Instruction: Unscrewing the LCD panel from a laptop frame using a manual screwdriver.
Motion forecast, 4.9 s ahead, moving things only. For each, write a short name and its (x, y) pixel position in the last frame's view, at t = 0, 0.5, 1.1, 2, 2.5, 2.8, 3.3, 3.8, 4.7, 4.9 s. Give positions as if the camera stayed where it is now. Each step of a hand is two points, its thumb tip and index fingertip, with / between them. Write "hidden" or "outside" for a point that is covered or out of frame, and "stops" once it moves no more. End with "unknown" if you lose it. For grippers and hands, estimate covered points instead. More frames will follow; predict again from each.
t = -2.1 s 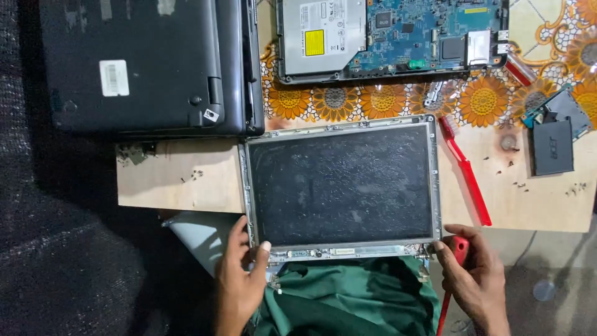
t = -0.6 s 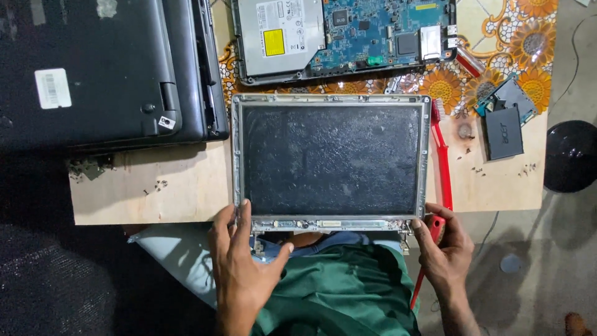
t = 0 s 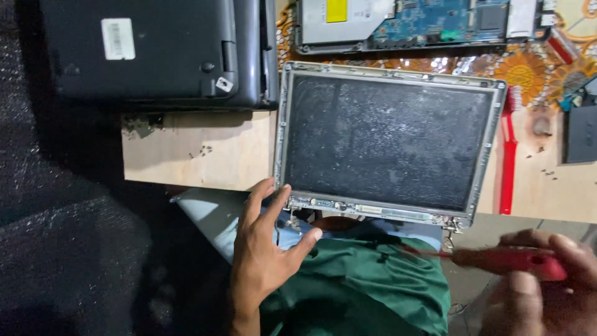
red and tan screwdriver: (490, 260) (389, 243) (341, 234) (316, 227) (312, 229) (316, 229) (312, 227) (305, 229) (240, 243) (232, 232)
left hand: (316, 235)/(288, 192) (285, 244)/(278, 235) (277, 226)/(269, 201) (273, 222)/(275, 215) (273, 220)/(275, 213) (273, 222)/(275, 213) (272, 221)/(275, 214) (273, 223)/(275, 208) (256, 245)/(252, 200) (271, 232)/(238, 205)
right hand: (526, 274)/(567, 241) (408, 278)/(447, 251) (360, 264)/(376, 233) (328, 257)/(334, 225) (325, 256)/(328, 223) (330, 254)/(336, 221) (322, 248)/(330, 218) (315, 254)/(319, 223) (285, 270)/(212, 264) (238, 282)/(218, 253)

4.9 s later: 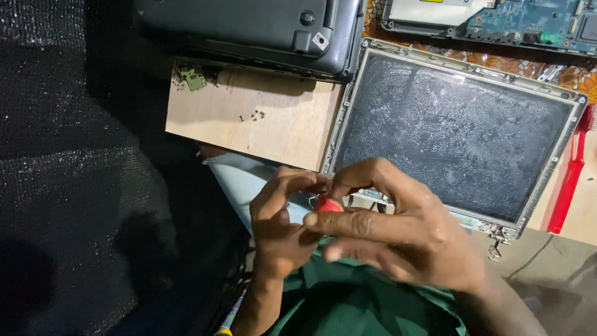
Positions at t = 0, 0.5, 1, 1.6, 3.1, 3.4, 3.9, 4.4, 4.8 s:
red and tan screwdriver: (328, 205) (333, 222) (339, 203) (321, 211) (408, 185) (407, 195) (403, 201) (409, 203) (409, 205)
left hand: (341, 215)/(318, 181) (355, 224)/(335, 183) (339, 221)/(341, 178) (338, 200)/(335, 189) (337, 191)/(330, 188) (330, 184)/(326, 188) (330, 182)/(330, 188) (329, 185)/(322, 189) (330, 186)/(330, 199)
right hand: (327, 261)/(314, 225) (326, 246)/(326, 222) (339, 233)/(322, 224) (341, 227)/(317, 205) (381, 191)/(384, 151) (387, 196)/(388, 170) (378, 205)/(379, 178) (387, 206)/(389, 179) (388, 208)/(387, 182)

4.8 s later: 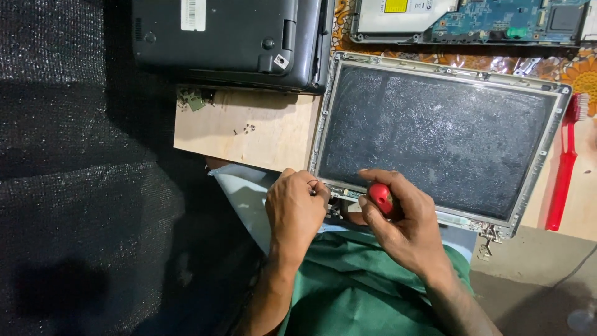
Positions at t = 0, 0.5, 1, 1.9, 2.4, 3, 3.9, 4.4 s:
red and tan screwdriver: (381, 197) (381, 198) (425, 217) (349, 198) (334, 203) (314, 183) (314, 183) (339, 173)
left hand: (316, 186)/(318, 198) (323, 188)/(313, 188) (314, 185)/(313, 186) (310, 195)/(311, 181) stops
right hand: (362, 201)/(358, 177) (358, 201)/(355, 177) (419, 231)/(427, 177) (349, 223)/(371, 191) (333, 228)/(334, 192) (301, 201)/(292, 180) (308, 189)/(303, 188) (318, 184)/(317, 190)

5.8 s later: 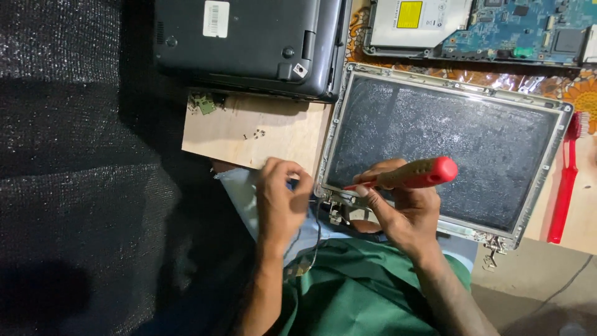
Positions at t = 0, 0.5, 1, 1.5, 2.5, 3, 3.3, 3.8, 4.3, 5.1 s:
red and tan screwdriver: (409, 176) (394, 179) (404, 175) (370, 171) (360, 174) (358, 176) (343, 175) (317, 182) (321, 174) (311, 180)
left hand: (304, 176)/(302, 180) (286, 149)/(283, 151) (281, 151)/(285, 147) (322, 182)/(336, 153) (345, 193)/(358, 182) (342, 197)/(353, 184) (324, 197)/(338, 180) (327, 194)/(302, 182) (302, 200)/(311, 179) (331, 187)/(310, 171)
right hand: (357, 187)/(362, 177) (349, 191)/(353, 182) (350, 180)/(371, 153) (336, 177)/(342, 181) (336, 198)/(321, 180) (328, 205)/(313, 182) (336, 201)/(318, 177) (340, 200)/(325, 184) (339, 185)/(320, 176) (331, 195)/(317, 174)

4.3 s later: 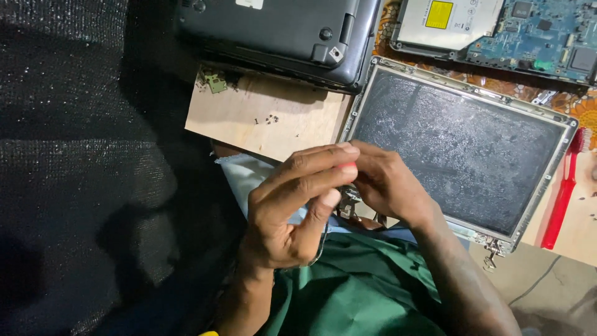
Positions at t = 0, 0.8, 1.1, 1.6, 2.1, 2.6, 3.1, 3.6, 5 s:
red and tan screwdriver: (347, 170) (334, 175) (344, 179) (342, 185) (347, 173) (341, 173) (362, 154) (397, 147) (407, 154)
left hand: (336, 196)/(352, 175) (362, 185)/(348, 166) (340, 189)/(352, 169) (334, 206)/(350, 184) (331, 190)/(345, 174) (346, 193)/(348, 174) (325, 165)/(329, 153) (331, 175)/(335, 170) (292, 145)/(297, 141)
right hand: (354, 184)/(337, 172) (345, 193)/(334, 170) (348, 180)/(335, 172) (346, 181)/(329, 171) (351, 182)/(340, 176) (341, 182)/(335, 179) (339, 168)/(337, 169) (358, 163)/(357, 158) (361, 175)/(364, 165)

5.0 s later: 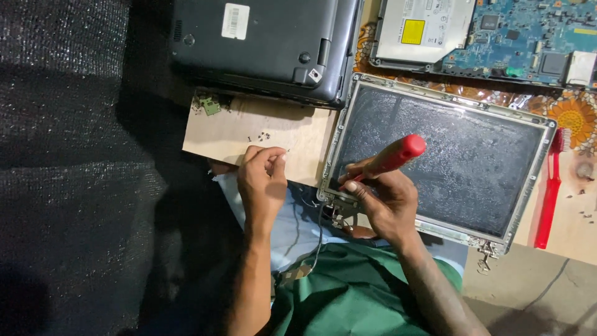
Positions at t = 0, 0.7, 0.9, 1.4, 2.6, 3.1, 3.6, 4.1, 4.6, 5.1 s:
red and tan screwdriver: (385, 160) (384, 163) (370, 179) (358, 180) (302, 194) (298, 190) (316, 182) (320, 181) (314, 191) (314, 189)
left hand: (281, 160)/(285, 155) (279, 158)/(283, 151) (314, 181)/(317, 165) (348, 204)/(360, 177) (332, 197)/(287, 199) (314, 202)/(320, 187) (308, 196)/(310, 163) (310, 200)/(316, 173) (341, 203)/(323, 172) (335, 199)/(318, 174)
right hand: (344, 183)/(346, 173) (339, 186)/(340, 175) (331, 191)/(337, 192) (345, 195)/(343, 194) (318, 209)/(308, 191) (325, 197)/(311, 194) (324, 192)/(318, 194) (320, 191)/(314, 191) stops

